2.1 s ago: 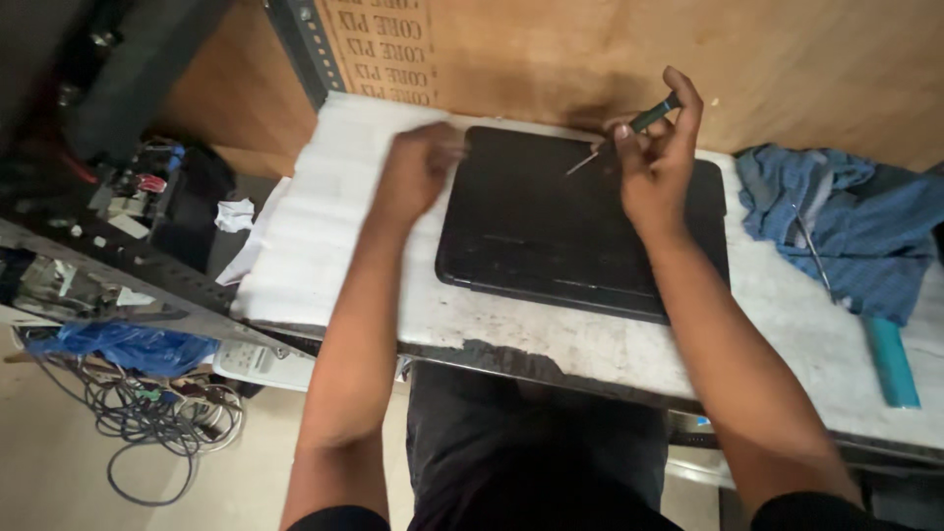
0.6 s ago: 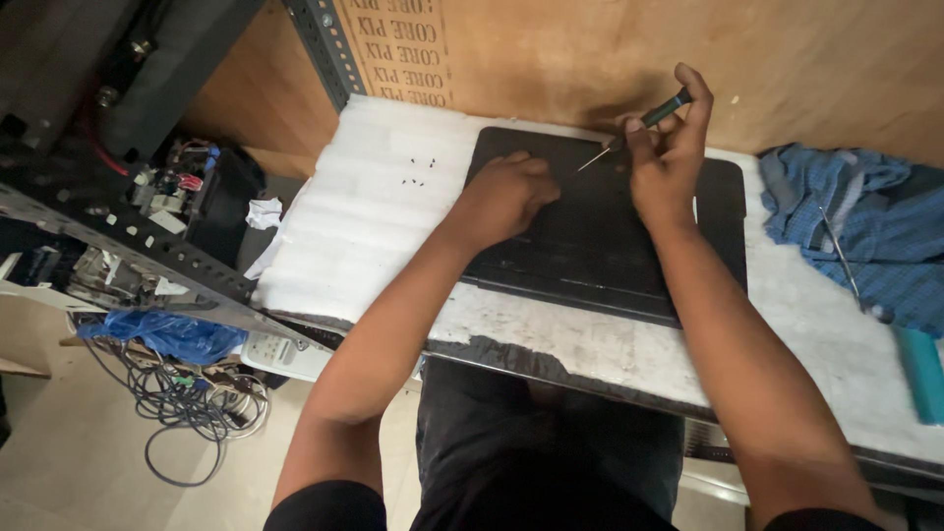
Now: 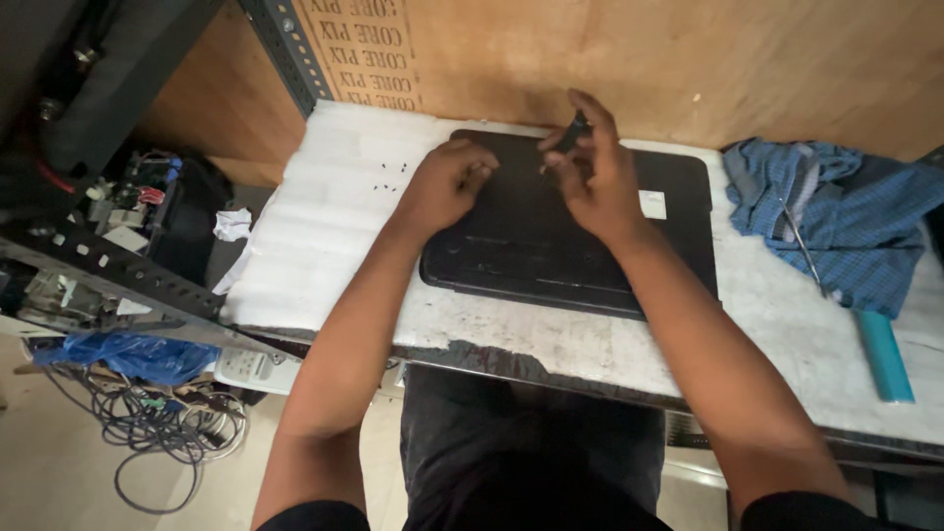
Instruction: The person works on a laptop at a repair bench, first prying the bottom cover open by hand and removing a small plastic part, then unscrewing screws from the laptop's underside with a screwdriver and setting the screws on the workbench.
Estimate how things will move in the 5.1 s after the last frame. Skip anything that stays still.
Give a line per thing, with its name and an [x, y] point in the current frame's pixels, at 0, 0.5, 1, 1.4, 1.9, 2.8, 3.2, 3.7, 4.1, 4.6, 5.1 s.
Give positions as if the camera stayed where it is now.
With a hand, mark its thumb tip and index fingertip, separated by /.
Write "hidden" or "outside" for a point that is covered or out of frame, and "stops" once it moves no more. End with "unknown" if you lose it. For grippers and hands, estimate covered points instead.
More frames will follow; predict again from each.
green-handled precision screwdriver: [566, 142] [538, 134] [548, 137] [536, 140] [544, 145] [541, 141] [594, 117] [586, 122] [540, 76] [523, 93] [515, 97]
left hand: [485, 172]/[494, 165] [494, 174]/[501, 164] [543, 174]/[536, 159] [533, 174]/[539, 160] [519, 181]/[523, 166] [374, 177]/[371, 166] [491, 152]/[513, 144] [485, 158]/[512, 144] [479, 154]/[512, 121] [480, 152]/[514, 126] [505, 135]/[508, 115]
right hand: [554, 154]/[579, 93] [536, 154]/[534, 99] [549, 140]/[543, 103] [529, 151]/[534, 101] [539, 146]/[527, 103] [538, 153]/[530, 107] [587, 118]/[613, 70] [578, 119]/[607, 69] [531, 87]/[544, 26] [514, 100]/[516, 48] [515, 94]/[509, 48]

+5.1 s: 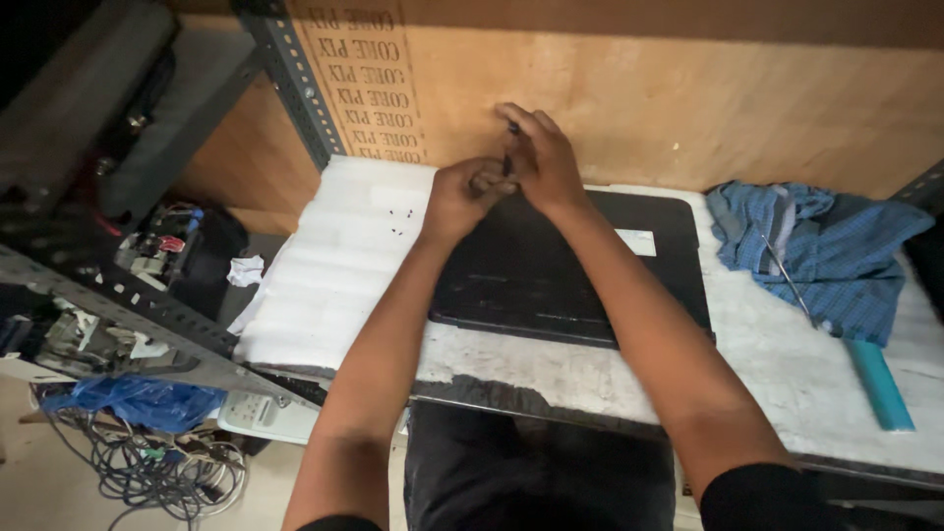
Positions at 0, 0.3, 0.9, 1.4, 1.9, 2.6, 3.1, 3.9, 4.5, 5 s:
green-handled precision screwdriver: [510, 150] [510, 159] [516, 143] [521, 143] [529, 132] [532, 133] [536, 132] [533, 133] [516, 147] [504, 147]
left hand: [502, 184]/[504, 166] [511, 184]/[502, 170] [491, 148]/[502, 136] [501, 207]/[499, 192] [491, 191]/[503, 164] [494, 178]/[499, 161] [496, 179]/[501, 160] [495, 177]/[504, 159] [489, 179]/[504, 162] [504, 174]/[507, 159]
right hand: [510, 147]/[503, 109] [515, 156]/[498, 114] [525, 145]/[511, 99] [530, 138]/[521, 93] [541, 139]/[532, 85] [540, 134]/[540, 84] [537, 131]/[543, 84] [536, 130]/[541, 84] [520, 146]/[511, 100] [501, 148]/[495, 107]

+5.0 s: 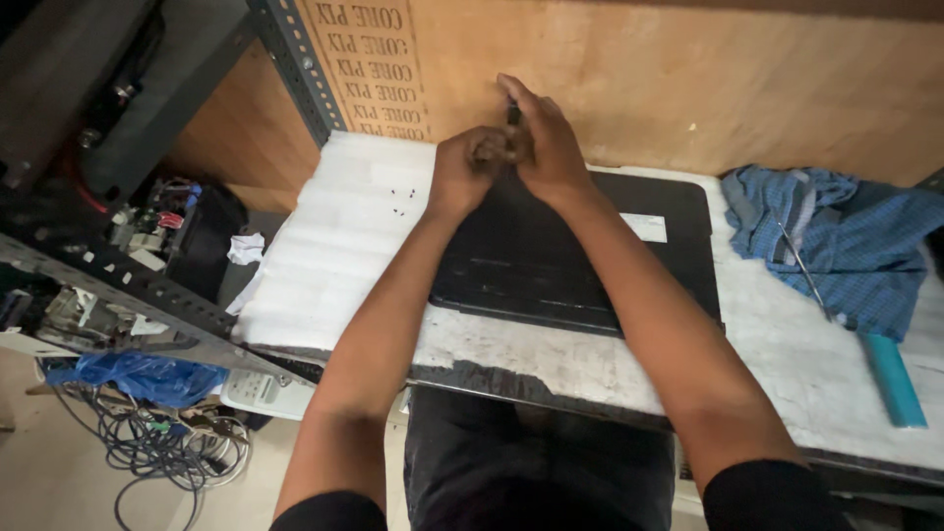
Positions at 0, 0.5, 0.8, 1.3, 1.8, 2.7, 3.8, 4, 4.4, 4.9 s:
green-handled precision screwdriver: [512, 124] [513, 126] [514, 124] [510, 131] [512, 131] [495, 143] [508, 145] [493, 145] [521, 123] [493, 121]
left hand: [511, 153]/[515, 137] [517, 153]/[507, 127] [507, 155]/[515, 134] [398, 197]/[394, 185] [386, 174]/[386, 177] [689, 228]/[689, 225] [713, 187]/[745, 167] [688, 168]/[704, 148] [601, 160]/[589, 115] [445, 91]/[431, 76]
right hand: [508, 125]/[503, 81] [517, 135]/[500, 93] [526, 132]/[504, 85] [514, 139]/[494, 93] [513, 131]/[504, 89] [489, 147]/[484, 105] [501, 151]/[496, 104] [494, 148]/[480, 109] [586, 113]/[574, 86] [512, 144]/[501, 74]

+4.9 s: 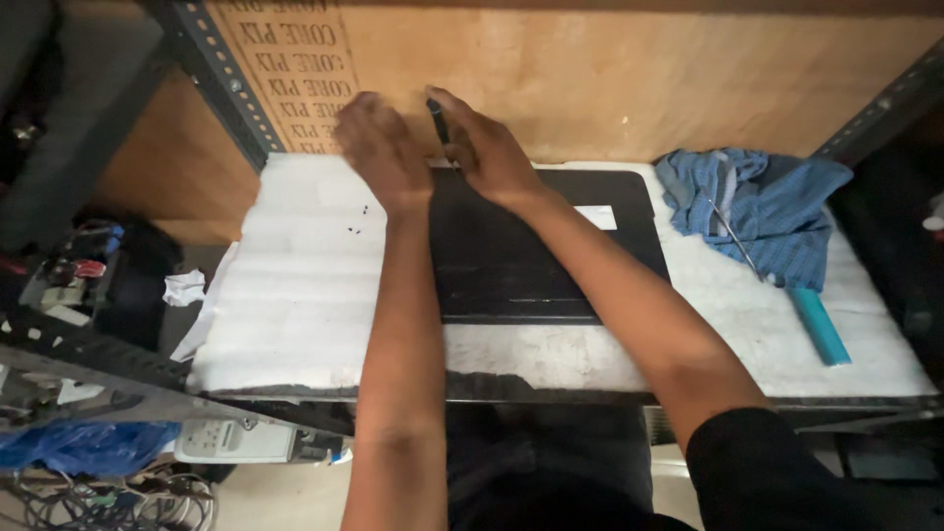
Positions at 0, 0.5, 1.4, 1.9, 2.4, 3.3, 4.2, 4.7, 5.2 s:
green-handled precision screwdriver: [441, 128] [685, 148] [673, 161] [676, 158] [665, 156] [757, 138] [690, 164] stops
left hand: [390, 103]/[373, 89] [491, 171]/[467, 159] [487, 178]/[466, 161] [487, 178]/[467, 162] [487, 178]/[467, 163] stops
right hand: [461, 149]/[443, 83] [675, 157]/[704, 97] [658, 168]/[685, 122] [685, 160]/[710, 119] [653, 169]/[683, 117] [722, 153]/[772, 118] [677, 168]/[712, 131] [671, 170]/[700, 132] [674, 167]/[708, 128]

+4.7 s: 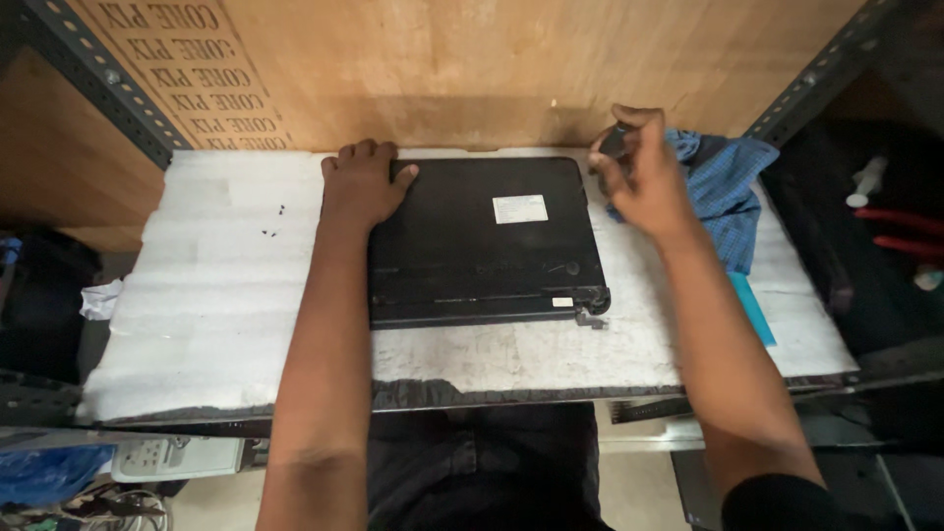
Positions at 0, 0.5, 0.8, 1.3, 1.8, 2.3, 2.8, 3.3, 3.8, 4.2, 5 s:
green-handled precision screwdriver: [606, 149] [611, 146] [621, 139] [599, 151] [598, 151] [602, 150] [579, 164] [610, 143] stops
left hand: [416, 169]/[394, 151] [420, 174]/[400, 150] [531, 219]/[525, 197] [543, 215]/[539, 209] [544, 217]/[541, 209] [545, 218]/[538, 207] [544, 220]/[539, 211] [526, 187]/[521, 172] stops
right hand: [598, 154]/[623, 113] [600, 151]/[630, 109] [607, 146]/[649, 102] [586, 158]/[630, 110] [585, 159]/[629, 112] [586, 158]/[632, 112] [568, 177]/[601, 127] [597, 157]/[629, 100] [588, 160]/[613, 106] [605, 138]/[611, 105] [608, 144]/[609, 104]

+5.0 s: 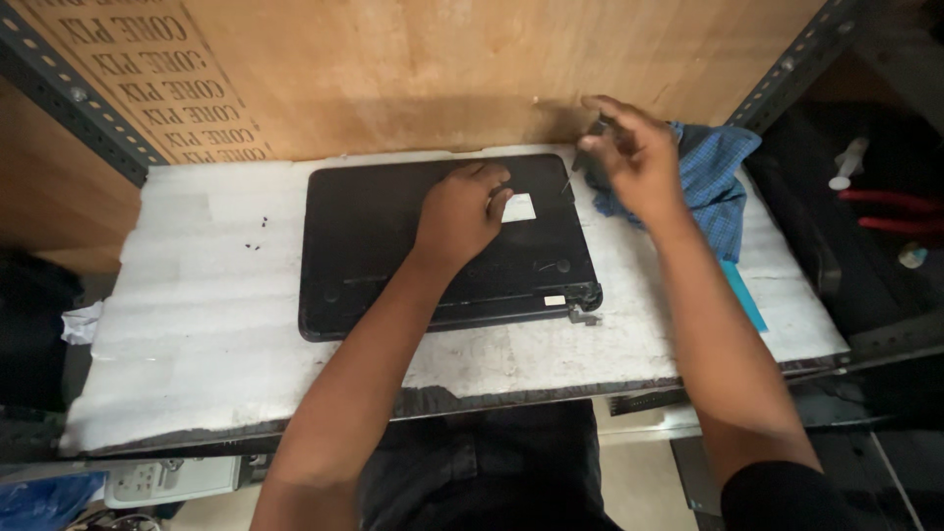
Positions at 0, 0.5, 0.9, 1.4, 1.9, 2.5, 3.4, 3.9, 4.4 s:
green-handled precision screwdriver: [588, 140] [586, 140] [573, 139] [593, 129] [404, 105] [410, 120] [418, 113] [476, 90] [466, 99]
left hand: [508, 191]/[505, 175] [506, 195]/[501, 175] [264, 178]/[265, 176] [261, 242]/[250, 234] [272, 202]/[258, 195] [368, 182]/[358, 154] [371, 183]/[358, 149] [368, 172]/[360, 150] [365, 171]/[360, 152]
right hand: [592, 138]/[591, 99] [584, 140]/[580, 109] [577, 141]/[572, 113] [573, 139]/[597, 97] [396, 115]/[409, 51] [406, 126]/[421, 59] [412, 122]/[422, 53] [467, 99]/[470, 36] [454, 107]/[457, 41]

